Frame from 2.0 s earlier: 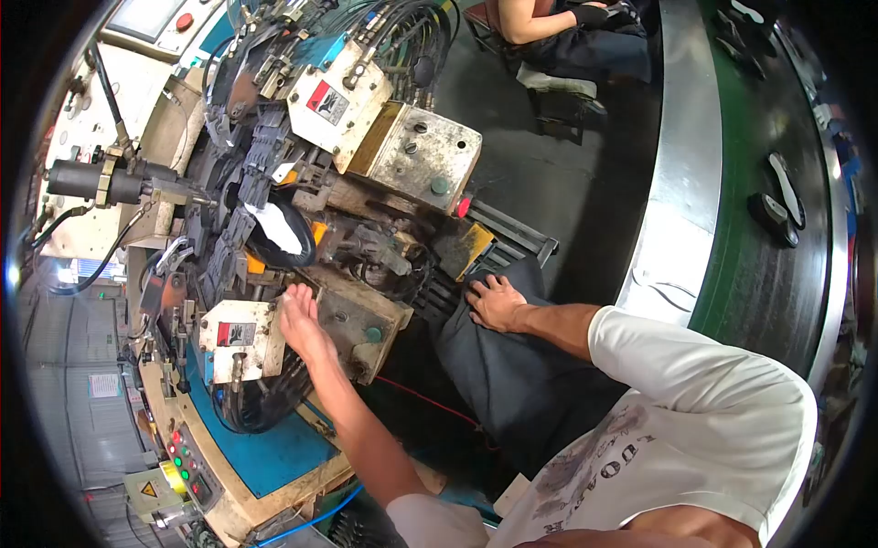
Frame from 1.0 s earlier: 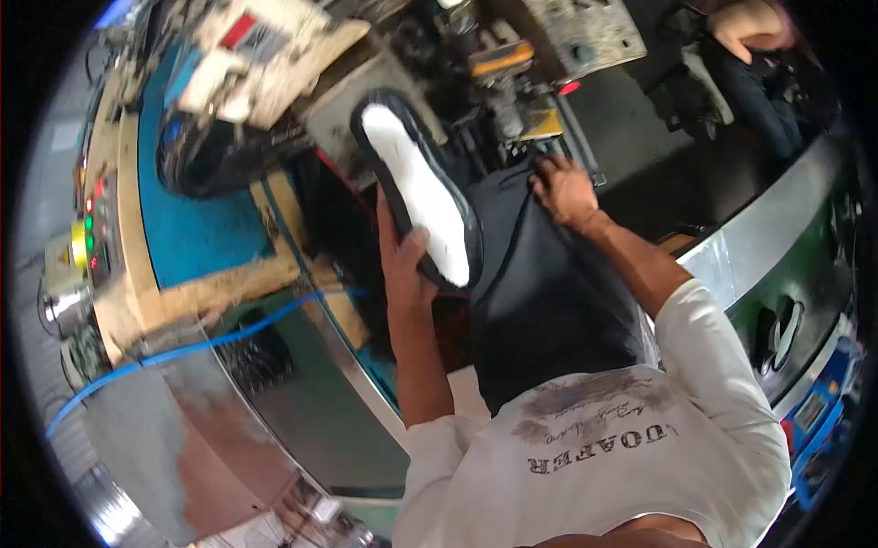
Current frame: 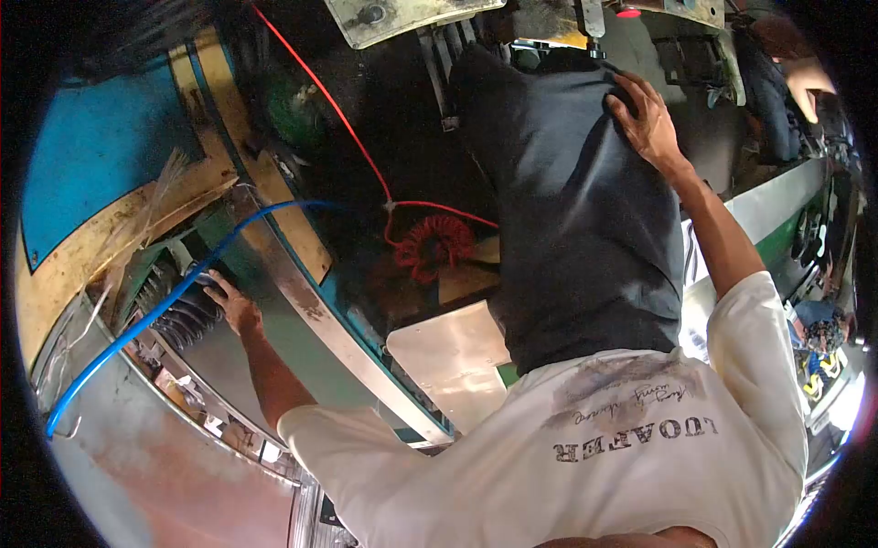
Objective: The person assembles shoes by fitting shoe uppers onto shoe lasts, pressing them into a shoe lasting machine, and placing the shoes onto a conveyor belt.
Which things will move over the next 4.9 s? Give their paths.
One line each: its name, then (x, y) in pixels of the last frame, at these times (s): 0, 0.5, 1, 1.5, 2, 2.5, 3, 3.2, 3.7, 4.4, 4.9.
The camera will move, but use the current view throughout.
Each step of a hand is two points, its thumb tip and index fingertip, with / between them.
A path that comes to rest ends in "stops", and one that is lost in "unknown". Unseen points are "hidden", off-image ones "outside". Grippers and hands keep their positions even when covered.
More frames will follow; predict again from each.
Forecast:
black shoe on last with white insole: (800, 237) (800, 237) (800, 237) (800, 237) (759, 340) (737, 353) (706, 250) (664, 223) (661, 204) (649, 200) (611, 183)
left hand: (238, 301)/(211, 269) (276, 277)/(259, 269) (547, 162)/(561, 151) (596, 130)/(602, 123) (584, 130)/(582, 119) (693, 190)/(695, 186) (770, 237)/(782, 215) (740, 199)/(743, 183) (750, 324)/(767, 221) (725, 254)/(730, 182) (562, 119)/(558, 106)
right hand: (611, 99)/(617, 74) (611, 99)/(617, 75) (715, 170)/(718, 156) (662, 345)/(660, 352) (723, 309)/(731, 307) (692, 319)/(692, 328) (761, 300)/(736, 272) (710, 287)/(681, 242) (687, 290)/(727, 228) (687, 281)/(703, 200) (642, 271)/(631, 251)

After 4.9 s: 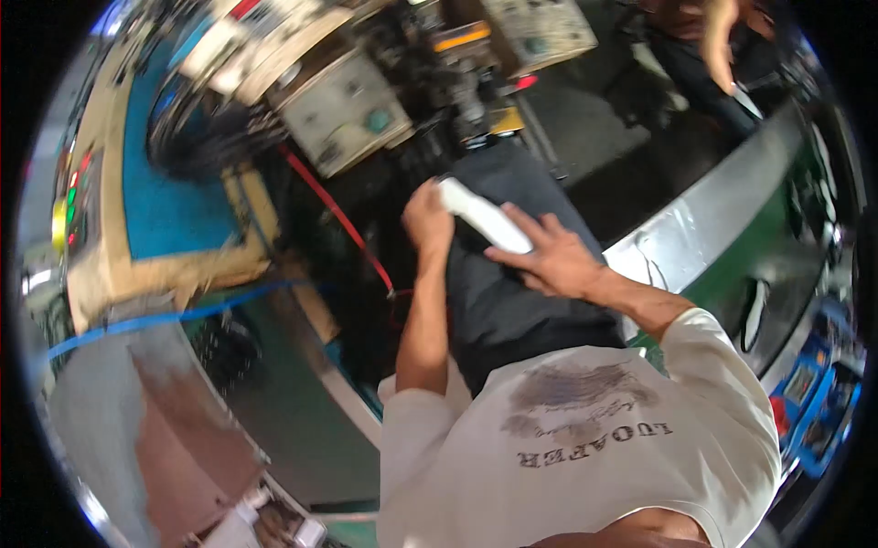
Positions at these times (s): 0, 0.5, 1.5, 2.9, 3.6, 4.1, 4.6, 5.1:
black shoe on last with white insole: (487, 219) (451, 31) outside outside stops
black shoe on last with white insole: (755, 314) (755, 314) (755, 314) (755, 314) (755, 314) (755, 314) (755, 314) (751, 331)
left hand: (432, 188)/(435, 181) (443, 160)/(418, 137) (471, 186)/(461, 169) (468, 179)/(460, 161) (484, 178)/(473, 158) (488, 181)/(476, 161) (475, 175)/(469, 155) (416, 189)/(418, 171)
right hand: (532, 276)/(493, 256) (500, 115)/(442, 56) (436, 23)/outside outside (662, 388)/(660, 390) (664, 383)/(668, 389) (663, 383)/(664, 396) (740, 343)/(753, 354)

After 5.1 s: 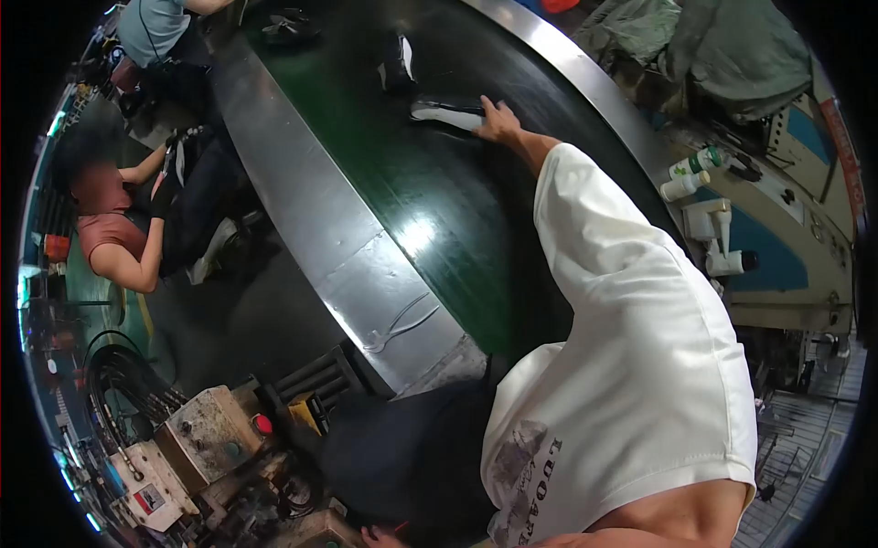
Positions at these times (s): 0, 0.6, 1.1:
black shoe on last with white insole: (456, 118) (455, 220) (340, 470)
left hand: (372, 525)/(358, 523) (337, 481)/(326, 472) (311, 504)/(289, 498)
right hand: (475, 130)/(487, 97) (451, 245)/(480, 207) (389, 476)/(333, 437)

